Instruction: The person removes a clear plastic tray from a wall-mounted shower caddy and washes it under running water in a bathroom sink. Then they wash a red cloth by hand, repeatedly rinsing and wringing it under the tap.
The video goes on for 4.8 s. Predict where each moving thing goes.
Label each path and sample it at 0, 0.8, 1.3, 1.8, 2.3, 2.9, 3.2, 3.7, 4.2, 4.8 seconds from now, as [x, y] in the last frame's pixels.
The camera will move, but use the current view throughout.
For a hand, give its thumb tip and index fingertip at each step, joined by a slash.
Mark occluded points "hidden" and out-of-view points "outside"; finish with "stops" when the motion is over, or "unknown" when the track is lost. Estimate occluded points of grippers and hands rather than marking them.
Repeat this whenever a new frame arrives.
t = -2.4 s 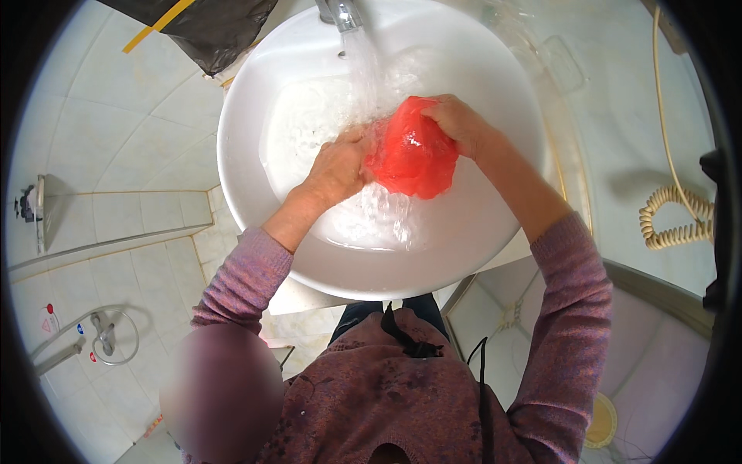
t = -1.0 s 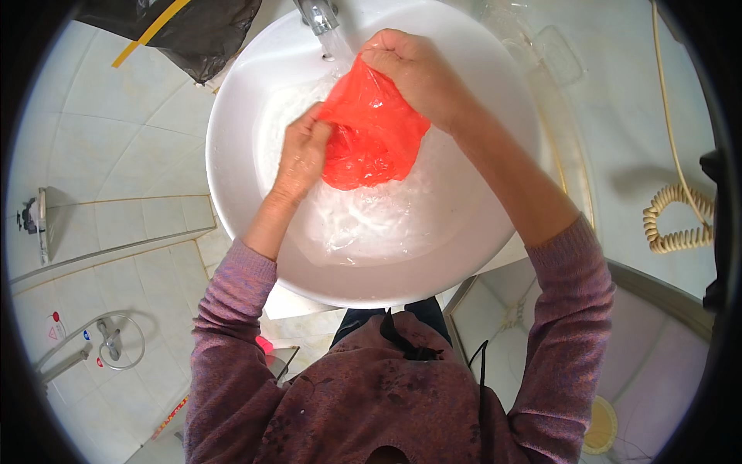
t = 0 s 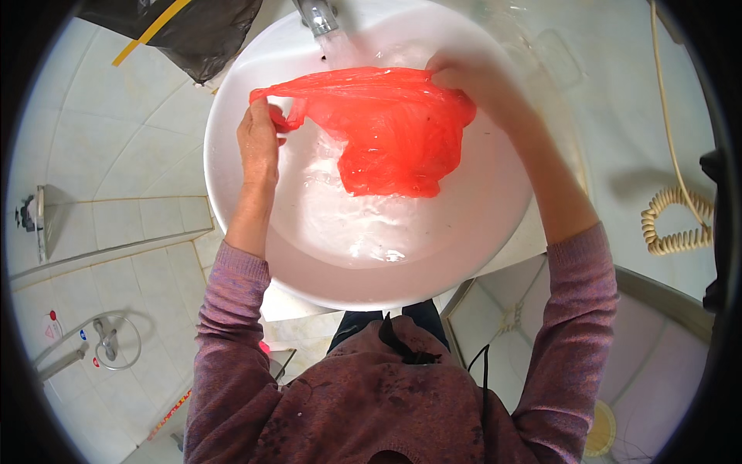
red plastic bag: [392, 128] [388, 157] [378, 137] [379, 143] [379, 142] [371, 142] [370, 142] [347, 154] [371, 153] [361, 144]
left hand: [260, 97]/[282, 110] [374, 150]/[376, 157] [313, 116]/[330, 116] [336, 118]/[360, 143] [338, 130]/[345, 123] [323, 107]/[339, 117] [324, 108]/[340, 117] [281, 107]/[308, 113] [368, 158]/[365, 159] [333, 120]/[343, 124]
right hand: [434, 71]/[435, 79] [383, 75]/[375, 81] [422, 63]/[417, 64] [433, 57]/[427, 61] [439, 67]/[433, 69] [427, 72]/[425, 76] [424, 73]/[424, 79] [385, 135]/[393, 125] [384, 114]/[381, 116] [370, 126]/[368, 120]

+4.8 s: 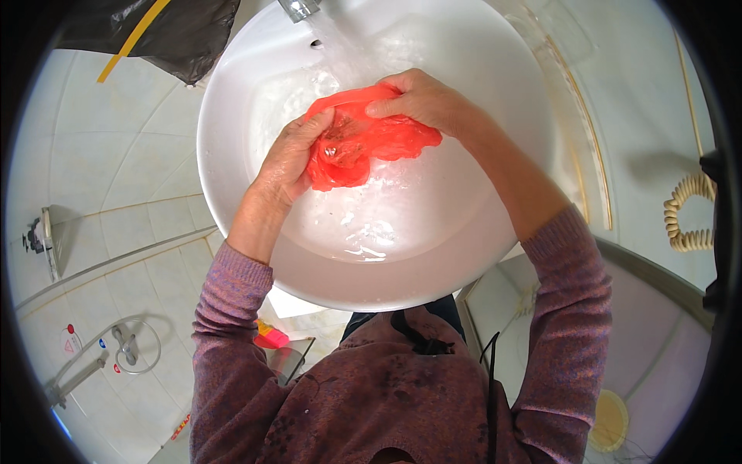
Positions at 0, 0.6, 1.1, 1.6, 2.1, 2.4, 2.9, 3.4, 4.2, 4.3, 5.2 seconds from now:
red plastic bag: [366, 132] [369, 124] [356, 172] [351, 149] [372, 141] [349, 149] [373, 159] [366, 164] [352, 159] [372, 160] [358, 162]
left hand: [333, 109]/[345, 112] [320, 96]/[348, 108] [342, 116]/[365, 122] [326, 115]/[342, 108] [319, 93]/[352, 104] [330, 106]/[349, 109] [324, 109]/[351, 107] [339, 108]/[360, 116] [317, 95]/[346, 100] [324, 100]/[348, 107] [326, 105]/[351, 108]
right hand: [375, 112]/[372, 106] [398, 86]/[382, 71] [301, 113]/[324, 116] [282, 145]/[303, 150] [382, 115]/[384, 110] [328, 118]/[319, 105] [277, 134]/[303, 137] [340, 95]/[356, 95] [307, 108]/[301, 101] [288, 152]/[292, 139] [333, 85]/[348, 87]

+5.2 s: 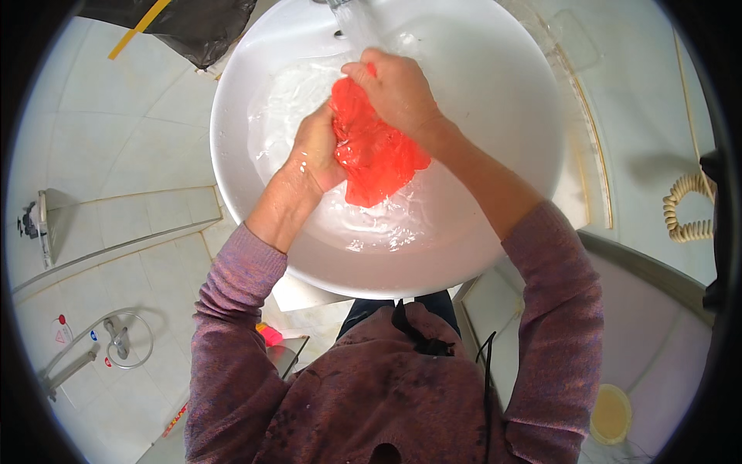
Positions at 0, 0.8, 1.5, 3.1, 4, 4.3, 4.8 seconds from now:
red plastic bag: [371, 151] [364, 174] [376, 136] [370, 133] [411, 117] [400, 100] [387, 126]
left hand: [343, 93]/[367, 97] [342, 107]/[359, 116] [311, 72]/[352, 81] [339, 102]/[359, 103] [350, 103]/[354, 116] [303, 67]/[310, 93] [294, 97]/[288, 109]
right hand: [350, 74]/[363, 78] [318, 147]/[320, 140] [366, 84]/[373, 97] [367, 87]/[382, 86] [465, 81]/[473, 77] [488, 49]/[486, 50] [457, 80]/[458, 70]

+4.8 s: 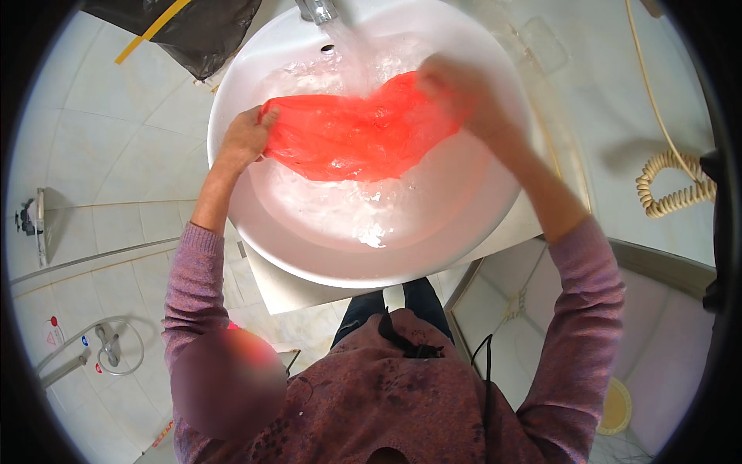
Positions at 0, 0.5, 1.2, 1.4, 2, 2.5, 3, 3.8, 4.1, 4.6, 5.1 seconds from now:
red plastic bag: [362, 133] [389, 141] [364, 85] [332, 80] [383, 119] [379, 139] [391, 119] [329, 132] [331, 114] [314, 126] [328, 110]
left hand: [278, 109]/[273, 121] [312, 136]/[303, 138] [245, 57]/[259, 70] [211, 45]/[253, 36] [276, 87]/[342, 83] [301, 69]/[366, 86] [338, 87]/[377, 101] [320, 95]/[329, 93] [305, 83]/[328, 78] [302, 95]/[314, 93] [299, 84]/[318, 76]
right hand: [424, 87]/[425, 78] [424, 112]/[418, 105] [487, 17]/[476, 28] [437, 15]/[429, 24] [310, 109]/[317, 112] [339, 81]/[345, 83] [285, 130]/[289, 123] [292, 103]/[308, 107] [334, 80]/[348, 86] [293, 98]/[310, 99] [330, 83]/[334, 87]

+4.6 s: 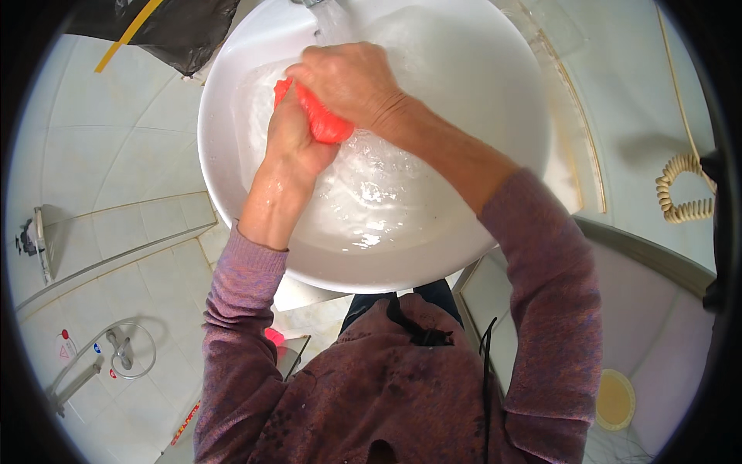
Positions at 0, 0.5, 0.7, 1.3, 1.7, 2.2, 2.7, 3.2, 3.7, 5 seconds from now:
red plastic bag: [321, 116] [335, 98] [329, 94] [325, 95] [315, 84] [328, 80] [336, 73] [320, 109] [331, 92] [332, 82]
left hand: [305, 83]/[318, 80] [301, 71]/[322, 62] [278, 71]/[304, 63] [296, 87]/[307, 84] [278, 57]/[303, 49] [313, 63]/[334, 58] [341, 74]/[355, 77] [309, 78]/[325, 77] [288, 67]/[307, 63] [280, 74]/[291, 75]
right hand: [296, 88]/[315, 88] [335, 69]/[340, 72] [339, 83]/[337, 79] [267, 136]/[263, 136] [348, 69]/[355, 67] [354, 77]/[352, 69] [355, 56]/[357, 49] [301, 106]/[305, 109] [354, 62]/[359, 50] [391, 68]/[385, 58]

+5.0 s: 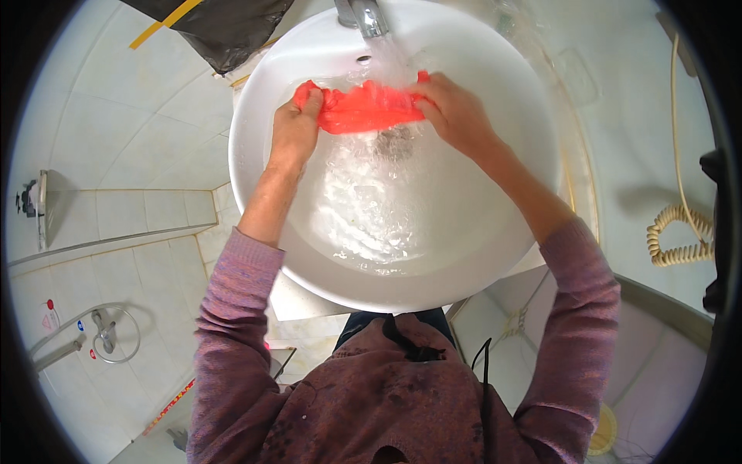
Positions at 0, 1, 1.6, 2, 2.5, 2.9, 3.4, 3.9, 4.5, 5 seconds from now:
red plastic bag: [364, 108] [378, 119] [387, 84] [371, 139] [397, 174] [395, 160] [419, 159] [392, 151] [398, 54] [389, 150]
left hand: [316, 92]/[324, 94] [259, 81]/[289, 87] [211, 40]/[239, 23] [241, 205]/[265, 182] [364, 120]/[344, 102] [312, 131]/[309, 129] [417, 114]/[424, 92] [353, 79]/[346, 82] outside [360, 135]/[370, 121]
right hand: [421, 104]/[416, 93] [499, 115]/[492, 101] [526, 33]/[512, 40] [542, 109]/[521, 99] [444, 116]/[454, 99] [465, 107]/[471, 108] [418, 104]/[404, 100] [469, 120]/[474, 123] [592, 2]/outside [414, 140]/[407, 133]

